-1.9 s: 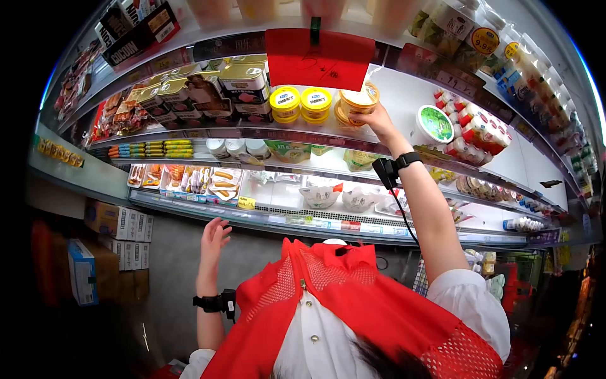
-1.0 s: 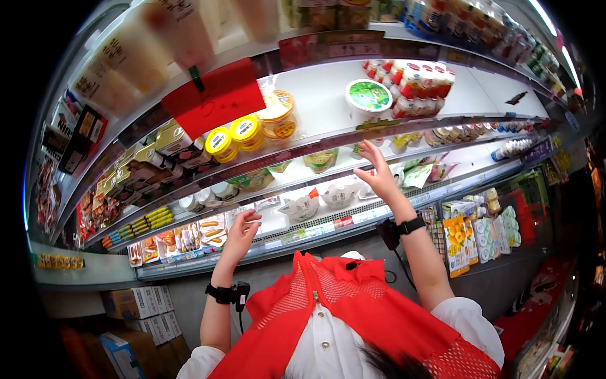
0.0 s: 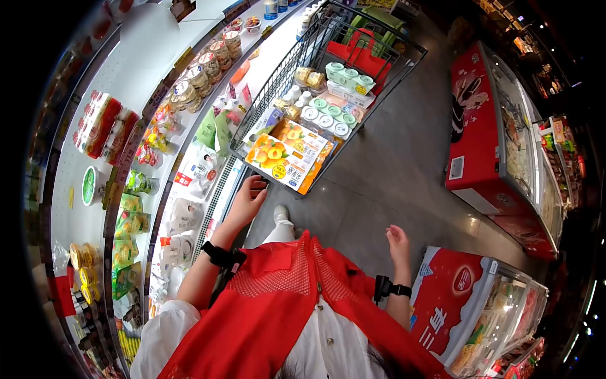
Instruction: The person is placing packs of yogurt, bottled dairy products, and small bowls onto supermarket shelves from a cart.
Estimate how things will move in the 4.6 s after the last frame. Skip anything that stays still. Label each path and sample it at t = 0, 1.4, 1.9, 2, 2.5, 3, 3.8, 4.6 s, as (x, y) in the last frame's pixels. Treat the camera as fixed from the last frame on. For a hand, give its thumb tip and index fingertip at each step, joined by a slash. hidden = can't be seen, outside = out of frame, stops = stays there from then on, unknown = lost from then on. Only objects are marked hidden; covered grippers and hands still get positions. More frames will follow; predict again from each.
bagged yellow yogurt cups with price sticker: (287, 110) (286, 125) (286, 125) (290, 120) (293, 94) (302, 117) (276, 375) (158, 329)
left hand: (265, 190)/(260, 176) (304, 120)/(289, 128) (300, 120)/(292, 129) (306, 113)/(296, 123) (307, 84)/(304, 89) (333, 111)/(316, 107) outside (176, 367)/(159, 359)
right hand: (386, 228)/(387, 222) (341, 128)/(340, 120) (342, 130)/(339, 121) (345, 130)/(341, 122) (341, 128)/(337, 121) (354, 93)/(326, 73) outside (137, 340)/(122, 311)

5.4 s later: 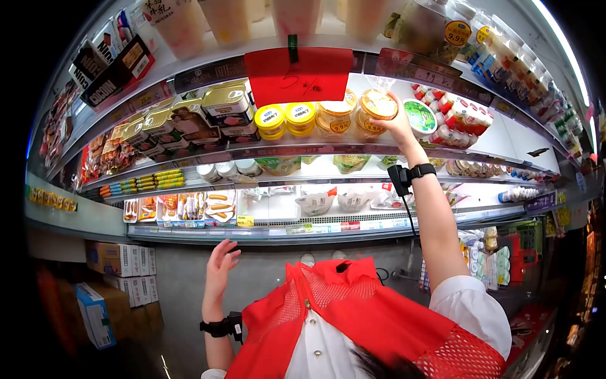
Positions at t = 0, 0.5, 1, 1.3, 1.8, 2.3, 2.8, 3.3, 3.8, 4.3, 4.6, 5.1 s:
bagged yellow yogurt cups with price sticker: (376, 112) (372, 105) (376, 103) (376, 103) (376, 108) (379, 103) (390, 109) stops
white tub with green lid: (419, 118) (419, 118) (419, 118) (427, 106) (429, 113) (440, 111) (443, 116) stops
left hand: (229, 251)/(229, 237) (250, 225)/(251, 210) (365, 157)/(375, 129) (411, 110)/(422, 87) (395, 111)/(409, 91) (389, 111)/(405, 90) (338, 217)/(352, 195) (418, 259)/(429, 244) (487, 320)/(495, 311) (517, 279)/(521, 270) (529, 264)/(531, 257) (506, 252)/(503, 249)
right hand: (368, 118)/(384, 89) (370, 114)/(382, 84) (408, 112)/(420, 93) (408, 114)/(411, 90) (421, 116)/(420, 97) (438, 137)/(447, 113) (446, 271)/(456, 263) (444, 335)/(452, 330) outside (511, 348)/(514, 344) (520, 327)/(523, 323) (544, 257)/(546, 252)

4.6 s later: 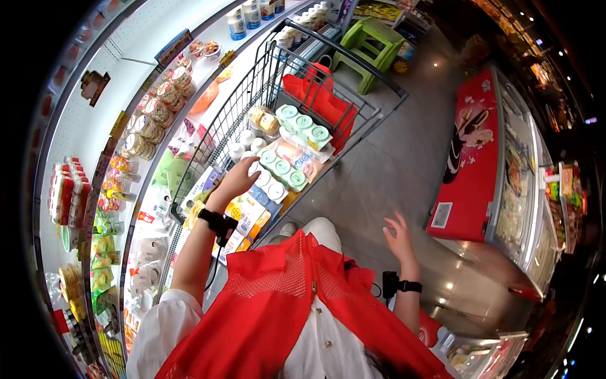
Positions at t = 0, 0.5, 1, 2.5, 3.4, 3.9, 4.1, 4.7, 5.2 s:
bagged yellow yogurt cups: (264, 120) (264, 120) (267, 134) (256, 343) (159, 374) (135, 366) (131, 364) (91, 319) (74, 285)
left hand: (260, 170)/(258, 156) (275, 158)/(274, 157) (280, 134)/(269, 142) (293, 351)/(257, 341) outside/(163, 373) outside/(139, 366) (139, 377)/(133, 366) (111, 360)/(101, 353) (77, 303)/(68, 298)
right hand: (386, 227)/(387, 216) (312, 104)/(308, 95) (311, 118)/(306, 108) (261, 326)/(243, 323) (150, 369)/(144, 357) (131, 364)/(128, 354) (122, 360)/(108, 331) (88, 324)/(85, 306) (77, 294)/(68, 277)

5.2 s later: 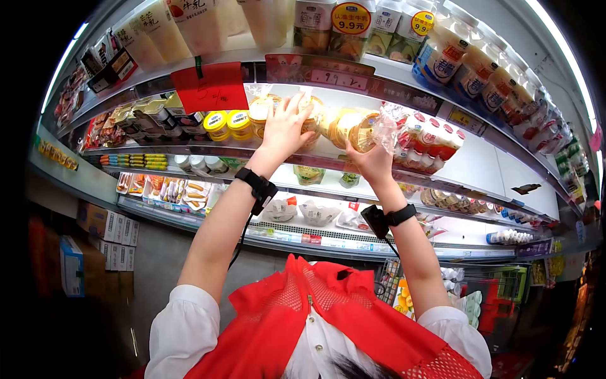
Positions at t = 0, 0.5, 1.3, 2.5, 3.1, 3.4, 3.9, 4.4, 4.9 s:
bagged yellow yogurt cups: (352, 129) (346, 130) (337, 130) (346, 110) (346, 110) (346, 110) (346, 110) (346, 110) hidden
left hand: (306, 124)/(310, 102) (293, 123)/(303, 111) (299, 131)/(304, 117) unknown
right hand: (346, 142)/(370, 118) (347, 140)/(359, 105) (331, 133)/(344, 112) (326, 271)/(338, 249) (369, 349)/(391, 339) outside outside outside (501, 339)/(507, 333)

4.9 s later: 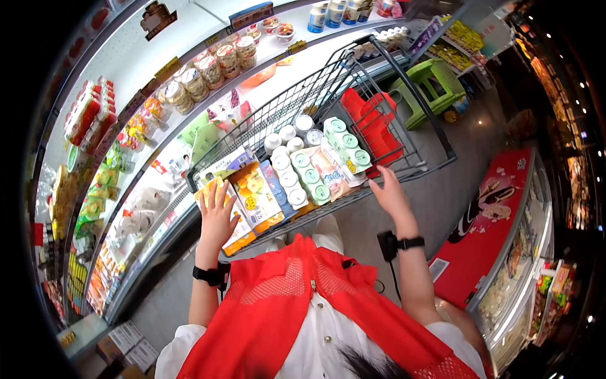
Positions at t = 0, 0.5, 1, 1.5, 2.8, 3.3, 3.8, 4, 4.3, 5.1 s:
pale green yogurt three-pack: (347, 146) (342, 150) (330, 151) (295, 223) (414, 238) (396, 235) (398, 211) (434, 186) (489, 160) (464, 95)
left hand: (237, 215)/(234, 196) (266, 265)/(256, 249) (263, 254)/(252, 237) (250, 255)/(225, 201) (401, 301)/(396, 270) (385, 301)/(368, 266) (392, 241)/(363, 214) (433, 204)/(410, 179) (493, 169)/(475, 144) (471, 85)/(450, 76)
right hand: (371, 180)/(379, 164) (345, 170)/(357, 159) (338, 152)/(335, 159) (348, 235)/(322, 201) (480, 207)/(460, 198) (468, 209)/(452, 191) (459, 206)/(455, 175) (488, 183)/(482, 160) (525, 158)/(516, 142) (484, 77)/(477, 80)

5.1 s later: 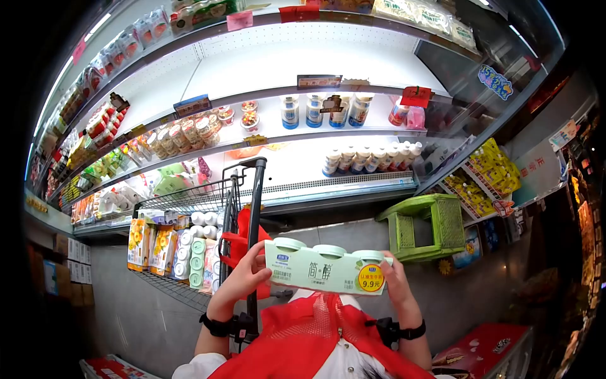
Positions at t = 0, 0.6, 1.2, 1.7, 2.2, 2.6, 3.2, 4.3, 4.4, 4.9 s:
pale green yogurt three-pack: (327, 268) (352, 242) (272, 378) outside outside (128, 377) (105, 320) (100, 245) (107, 243) (179, 244)
left hand: (276, 265)/(274, 238) (308, 278)/(281, 257) outside outside outside outside (102, 336)/(99, 319) (98, 250)/(93, 234) (103, 248)/(99, 231) (129, 249)/(128, 235)
right hand: (383, 256)/(374, 255) (394, 208)/(374, 207) (277, 329)/(273, 333) outside (124, 375)/(128, 371) (115, 361)/(125, 359) (104, 305)/(107, 301) (109, 255)/(104, 236) (116, 254)/(113, 238) (181, 257)/(186, 243)

